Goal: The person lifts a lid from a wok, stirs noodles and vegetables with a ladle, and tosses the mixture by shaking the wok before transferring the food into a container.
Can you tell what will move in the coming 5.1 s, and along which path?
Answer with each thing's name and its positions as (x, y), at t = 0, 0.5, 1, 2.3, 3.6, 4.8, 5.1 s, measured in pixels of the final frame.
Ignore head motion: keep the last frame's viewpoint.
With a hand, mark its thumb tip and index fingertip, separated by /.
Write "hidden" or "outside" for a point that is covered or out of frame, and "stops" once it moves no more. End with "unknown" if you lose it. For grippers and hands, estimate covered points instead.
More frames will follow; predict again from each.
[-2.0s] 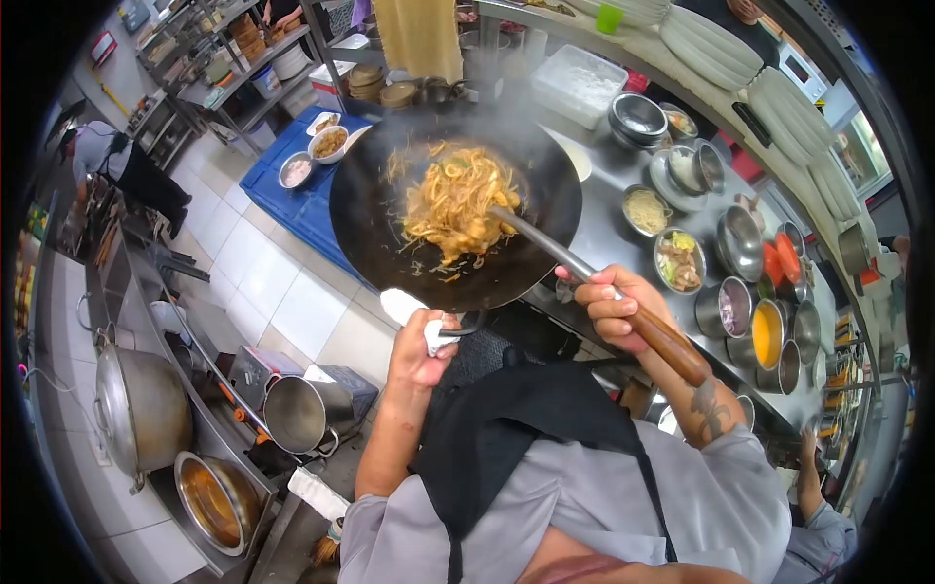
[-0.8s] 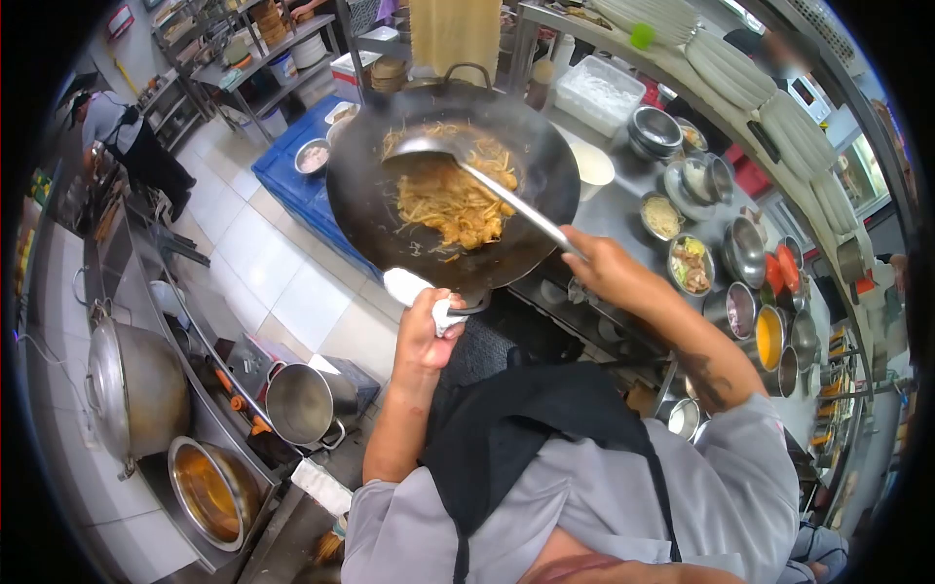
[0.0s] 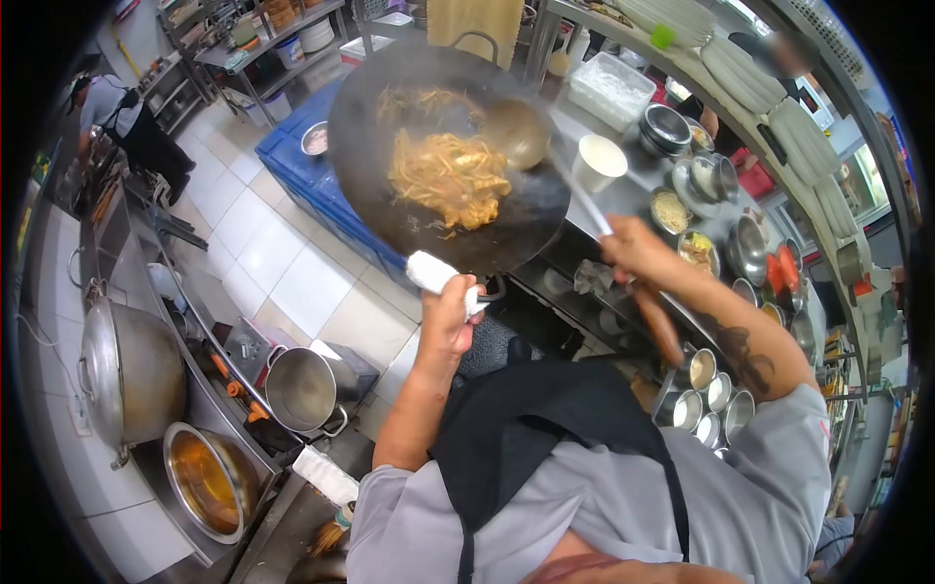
black wok: (449, 161) (462, 202) (470, 189) (521, 152) (515, 165) (484, 167) (464, 170)
metal ladle with wooden handle: (587, 204) (533, 261) (559, 238) (681, 185) (661, 201) (594, 179) (544, 225)
white folded cloth: (440, 279) (433, 303) (430, 293) (492, 252) (472, 259) (454, 272) (432, 275)
stir-fried noodles and vegetables: (450, 178) (435, 209) (475, 169) (518, 174) (510, 186) (480, 197) (459, 205)
left hand: (469, 277)/(465, 276) (457, 299)/(458, 300) (451, 288)/(454, 291) (505, 244)/(508, 248) (487, 256)/(490, 260) (476, 268)/(479, 270) (457, 269)/(457, 269)
right hand: (600, 242)/(596, 236) (553, 268)/(527, 272) (585, 276)/(565, 265) (696, 210)/(682, 202) (667, 240)/(670, 219) (626, 222)/(616, 204) (585, 260)/(573, 236)

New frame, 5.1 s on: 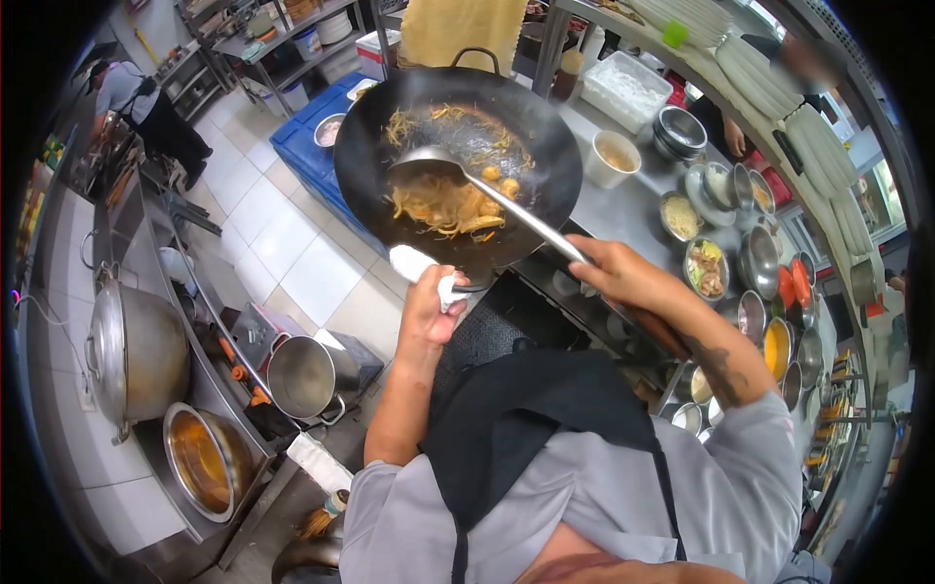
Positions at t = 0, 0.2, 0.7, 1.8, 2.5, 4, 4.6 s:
black wok: (459, 168) (435, 165) (415, 200) (484, 164) (501, 164) (526, 143) (508, 132)
metal ladle with wooden handle: (538, 226) (575, 189) (473, 266) (703, 191) (661, 214) (645, 193) (592, 215)
white folded cloth: (424, 272) (410, 272) (407, 298) (436, 262) (453, 261) (474, 231) (468, 221)
stir-fried noodles and vegetables: (453, 203) (437, 199) (373, 220) (629, 105) (620, 151) stops
left hand: (448, 267)/(449, 267) (435, 268)/(438, 268) (430, 294)/(430, 295) (456, 259)/(458, 262) (471, 259)/(474, 261) (494, 228)/(498, 232) (494, 221)/(494, 221)
right hand: (577, 263)/(569, 238) (609, 238)/(605, 213) (492, 270)/(466, 284) (721, 212)/(699, 201) (666, 239)/(667, 223) (676, 258)/(677, 223) (655, 266)/(645, 239)

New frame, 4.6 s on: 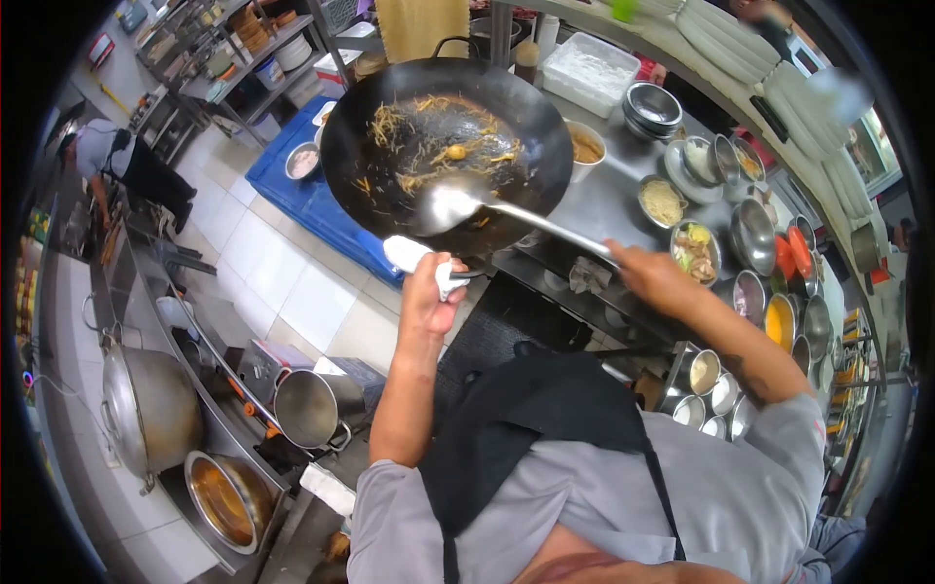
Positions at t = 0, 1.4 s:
black wok: (446, 158) (500, 111)
metal ladle with wooden handle: (552, 228) (638, 142)
white folded cloth: (418, 260) (498, 206)
left hand: (445, 255)/(445, 255) (516, 193)/(518, 196)
right hand: (627, 273)/(612, 246) (690, 167)/(674, 146)

